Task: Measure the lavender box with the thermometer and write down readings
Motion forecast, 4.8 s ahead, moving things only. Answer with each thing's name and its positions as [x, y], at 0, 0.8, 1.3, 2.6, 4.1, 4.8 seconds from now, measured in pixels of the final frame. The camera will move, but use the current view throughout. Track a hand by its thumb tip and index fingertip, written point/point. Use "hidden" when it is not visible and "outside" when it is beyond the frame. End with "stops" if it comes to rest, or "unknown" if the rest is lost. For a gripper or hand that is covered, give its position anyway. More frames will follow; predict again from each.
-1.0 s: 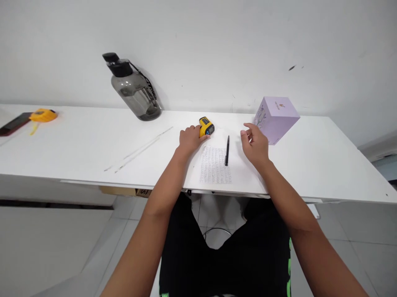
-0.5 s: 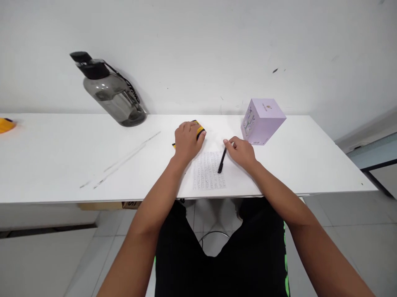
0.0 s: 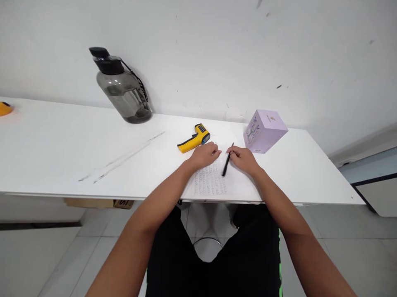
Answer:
black pen: [228, 161] [244, 150] [245, 153] [244, 151] [245, 150] [242, 153]
left hand: [220, 151]/[214, 156] [218, 149]/[213, 152] [218, 148]/[213, 150] [219, 149]/[213, 152] [213, 140]/[213, 136] [210, 141]/[211, 135]
right hand: [231, 154]/[226, 154] [227, 144]/[231, 155] stops

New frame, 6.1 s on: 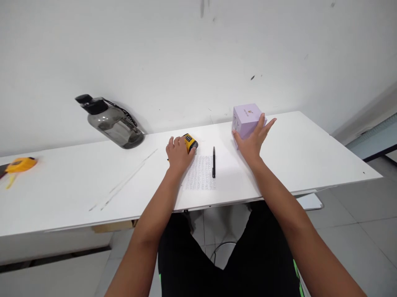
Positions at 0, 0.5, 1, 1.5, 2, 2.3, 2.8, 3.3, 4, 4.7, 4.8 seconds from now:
yellow infrared thermometer: [187, 144] [188, 145] [187, 145] [181, 135] [195, 137] [206, 143] [208, 144] stops
lavender box: [248, 122] [247, 123] [248, 123] [246, 124] [243, 126] [237, 128] [231, 133] stops
left hand: [193, 147]/[186, 137] [193, 148]/[181, 142] [195, 149]/[183, 150] [189, 140]/[176, 137] [185, 139]/[201, 144] [193, 141]/[211, 148] [201, 147]/[211, 152] [200, 148]/[211, 155] [201, 148]/[211, 154] [203, 150]/[211, 153] [204, 151]/[211, 154]
right hand: [235, 130]/[261, 113] [235, 131]/[262, 114] [235, 132]/[261, 114] [236, 132]/[258, 115] [235, 133]/[257, 115] [231, 135]/[253, 116] [228, 135]/[250, 115] [226, 137]/[248, 115] stops

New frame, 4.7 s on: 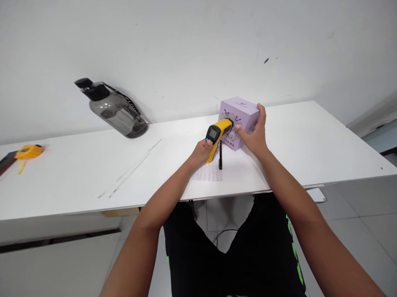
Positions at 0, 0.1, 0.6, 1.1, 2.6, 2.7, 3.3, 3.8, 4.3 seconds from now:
yellow infrared thermometer: [216, 134] [217, 134] [210, 133] [209, 134] [208, 132] [208, 132] [184, 124] [183, 129] [188, 131]
lavender box: [239, 122] [239, 122] [239, 118] [239, 118] [239, 118] [239, 118] [252, 113] [260, 112] [260, 112]
left hand: [211, 140]/[218, 144] [212, 141]/[217, 145] [223, 143]/[212, 139] [219, 143]/[211, 138] [218, 141]/[210, 138] [218, 141]/[210, 138] [194, 128]/[181, 126] [193, 132]/[180, 128] [197, 136]/[184, 129]
right hand: [234, 128]/[258, 103] [234, 128]/[258, 103] [232, 129]/[255, 105] [232, 129]/[255, 105] [233, 128]/[254, 104] [233, 127]/[254, 104] [249, 119]/[270, 98] [225, 136]/[224, 127] [221, 145]/[224, 144]

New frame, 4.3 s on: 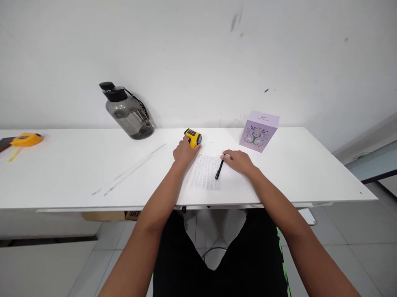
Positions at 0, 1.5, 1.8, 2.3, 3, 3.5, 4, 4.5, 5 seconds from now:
yellow infrared thermometer: [192, 139] [193, 141] [195, 141] [196, 142] [199, 143] stops
black pen: [220, 167] [236, 156] [244, 156] [249, 154] [240, 157] stops
sheet of paper with handwriting: [213, 173] [211, 167] [215, 165] [216, 171] stops
left hand: [200, 145]/[189, 138] [201, 146]/[190, 141] [202, 141]/[192, 139] [205, 146]/[193, 141] [204, 152]/[196, 142] stops
right hand: [222, 156]/[224, 156] [222, 148]/[221, 151] [229, 144]/[225, 152] [229, 151]/[226, 159] [224, 156]/[227, 157] stops

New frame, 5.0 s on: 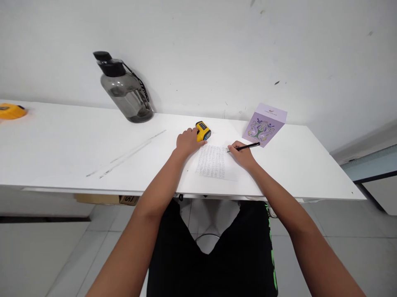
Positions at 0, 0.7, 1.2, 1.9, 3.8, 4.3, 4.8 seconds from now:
yellow infrared thermometer: [202, 132] [202, 132] [201, 133] [201, 133] [210, 120] [229, 127] [247, 134]
black pen: [244, 147] [245, 147] [251, 144] [232, 151] [235, 156] stops
left hand: [206, 142]/[198, 132] [206, 142]/[198, 133] [206, 142]/[198, 134] [206, 142]/[197, 135] [210, 129]/[210, 130] unknown
right hand: [228, 146]/[233, 152] [229, 146]/[234, 152] [232, 139]/[234, 148] [235, 146]/[232, 140] [250, 136]/[270, 123] [250, 132]/[266, 123] [262, 126]/[258, 128]

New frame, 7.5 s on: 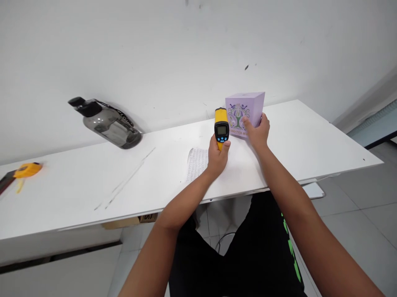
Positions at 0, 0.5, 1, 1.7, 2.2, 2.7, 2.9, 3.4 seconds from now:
yellow infrared thermometer: [221, 128] [223, 130] [223, 130] [225, 131] [224, 130] [223, 128] [198, 116] [201, 145]
left hand: [228, 140]/[225, 137] [232, 139]/[222, 131] [232, 139]/[224, 133] [233, 139]/[225, 134] [232, 138]/[225, 133] [231, 136]/[223, 129] [212, 129]/[200, 120] [206, 147]/[202, 146]
right hand: [244, 118]/[254, 115] [237, 124]/[258, 111] [237, 123]/[257, 110] [238, 123]/[257, 111] [239, 124]/[251, 114] [241, 121]/[258, 107] [236, 125]/[251, 106] [223, 149]/[215, 149]

